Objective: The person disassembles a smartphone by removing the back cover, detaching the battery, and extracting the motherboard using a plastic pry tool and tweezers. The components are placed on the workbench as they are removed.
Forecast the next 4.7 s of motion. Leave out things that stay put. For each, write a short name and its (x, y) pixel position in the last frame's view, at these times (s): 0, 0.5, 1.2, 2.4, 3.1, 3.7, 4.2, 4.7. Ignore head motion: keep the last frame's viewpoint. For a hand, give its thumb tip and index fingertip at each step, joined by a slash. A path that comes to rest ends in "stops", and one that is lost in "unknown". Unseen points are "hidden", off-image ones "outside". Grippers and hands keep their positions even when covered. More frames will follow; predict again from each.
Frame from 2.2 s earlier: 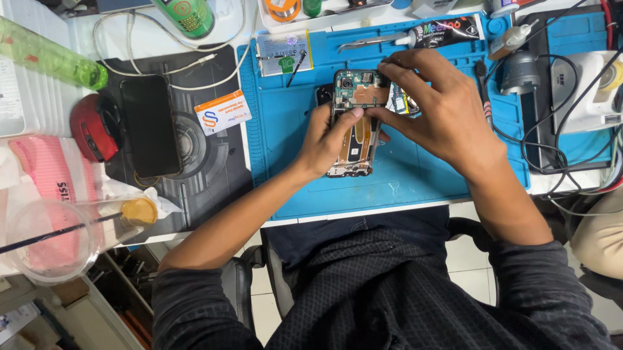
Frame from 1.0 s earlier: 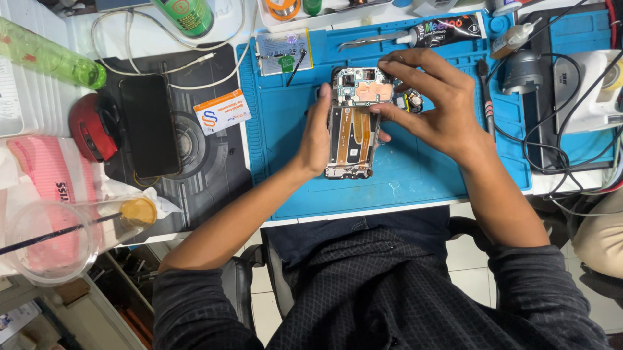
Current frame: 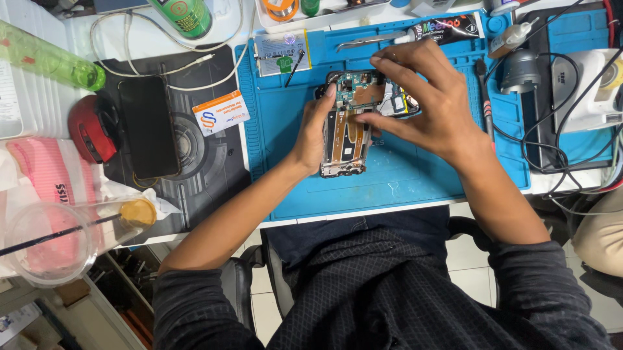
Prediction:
green phone motherboard: (360, 90) (359, 103) (357, 108) (346, 113) (344, 113) (339, 108) stops
left hand: (328, 88)/(369, 101) (330, 99)/(360, 112) (327, 104)/(352, 113) (324, 98)/(366, 106) (325, 102)/(368, 112) (322, 95)/(368, 109) (327, 96)/(366, 106) (328, 96)/(371, 112)
right hand: (363, 117)/(375, 61) (351, 124)/(354, 82) (347, 130)/(349, 87) (351, 108)/(336, 94) (344, 116)/(338, 96) (351, 106)/(336, 88) (359, 102)/(337, 89) (351, 109)/(336, 90)

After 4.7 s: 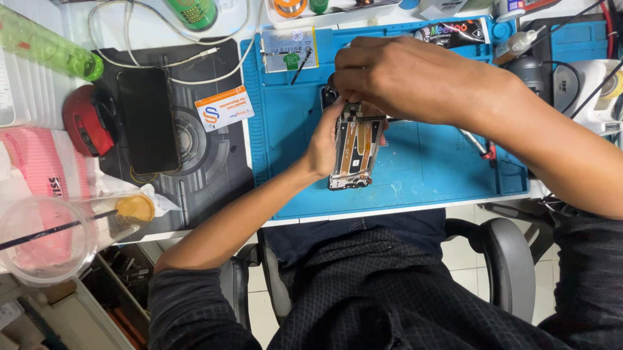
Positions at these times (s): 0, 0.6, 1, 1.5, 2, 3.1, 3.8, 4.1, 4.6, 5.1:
smartphone chassis with orange flex cables: (357, 136) (356, 132) (356, 133) (355, 133) (355, 135) (364, 128) (384, 171) (387, 185) (379, 190) (385, 187)
green phone motherboard: (357, 109) (361, 99) (361, 100) (360, 100) (356, 100) (438, 73) (481, 93) (479, 124) (469, 146) (461, 143)
thin black pry tool: hidden (352, 54) (355, 64) (358, 65) (350, 64) (408, 67) (422, 87) (424, 93) stops
left hand: (340, 97)/(382, 115) (330, 93)/(378, 101) (336, 93)/(373, 101) (341, 92)/(363, 102) (341, 92)/(355, 111) (333, 83)/(386, 87) (357, 172)/(342, 125) (363, 209)/(354, 139) (351, 211)/(341, 160) (356, 214)/(339, 149)
right hand: (366, 112)/(353, 91) (360, 123)/(355, 66) (360, 117)/(355, 75) (359, 121)/(357, 74) (353, 117)/(348, 72) (452, 65)/(428, 58) (522, 94)/(465, 63) (516, 126)/(452, 99) (510, 145)/(445, 121) (498, 141)/(434, 115)

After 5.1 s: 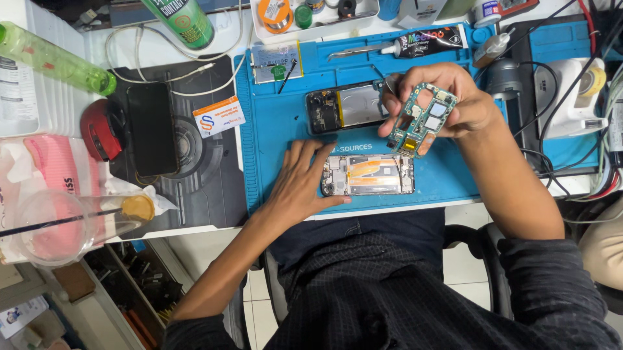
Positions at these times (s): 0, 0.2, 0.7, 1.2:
green phone motherboard: (422, 120) (407, 118) (343, 88) (324, 93)
left hand: (349, 206)/(331, 145) (350, 206)/(325, 137) (352, 112)/(329, 65) (330, 104)/(318, 61)
right hand: (452, 114)/(397, 97) (433, 118)/(384, 97) (349, 95)/(337, 57) (346, 101)/(316, 84)

